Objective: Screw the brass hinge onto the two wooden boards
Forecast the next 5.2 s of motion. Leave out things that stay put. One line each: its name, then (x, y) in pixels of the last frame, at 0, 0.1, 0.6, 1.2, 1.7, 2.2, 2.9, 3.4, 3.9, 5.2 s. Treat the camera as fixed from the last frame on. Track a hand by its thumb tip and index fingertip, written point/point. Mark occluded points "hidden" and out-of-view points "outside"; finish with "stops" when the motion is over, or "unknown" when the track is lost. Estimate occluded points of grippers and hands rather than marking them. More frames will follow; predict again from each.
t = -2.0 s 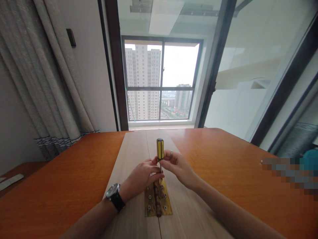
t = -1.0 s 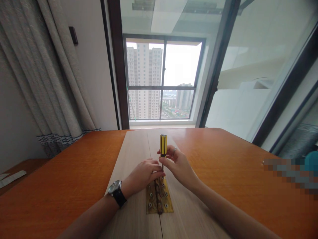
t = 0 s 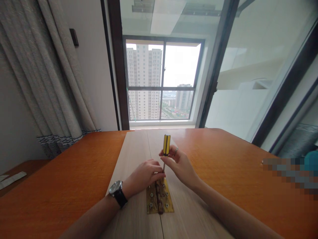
right hand: (161, 157)/(162, 154) (161, 156)/(164, 153) (164, 155)/(163, 158) (164, 157)/(162, 160) (160, 158)/(162, 155) (161, 158)/(159, 160) (163, 156)/(158, 146) (164, 155)/(163, 149) (164, 155)/(162, 151) (165, 155)/(161, 153)

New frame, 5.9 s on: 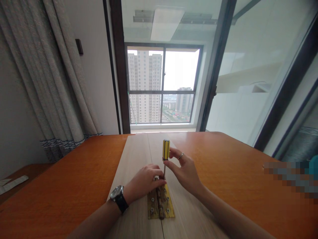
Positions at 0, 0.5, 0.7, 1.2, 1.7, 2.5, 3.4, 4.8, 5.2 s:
right hand: (165, 160)/(165, 151) (165, 162)/(164, 158) (165, 161)/(164, 156) (167, 161)/(163, 157) (164, 161)/(162, 155) (164, 162)/(163, 154) (166, 160)/(164, 147) (167, 160)/(164, 152) (166, 160)/(165, 151)

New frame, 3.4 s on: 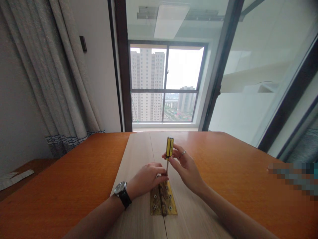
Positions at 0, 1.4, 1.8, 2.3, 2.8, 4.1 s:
right hand: (169, 158)/(167, 145) (169, 158)/(167, 150) (169, 158)/(168, 149) (170, 156)/(173, 140) (168, 159)/(166, 155) (170, 162)/(177, 139)

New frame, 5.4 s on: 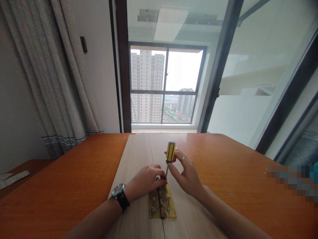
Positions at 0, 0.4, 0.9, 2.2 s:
yellow and black screwdriver: (170, 156) (171, 156) (169, 155) (163, 158)
right hand: (170, 163)/(167, 159) (170, 163)/(168, 158) (172, 162)/(175, 142) (165, 169)/(163, 159)

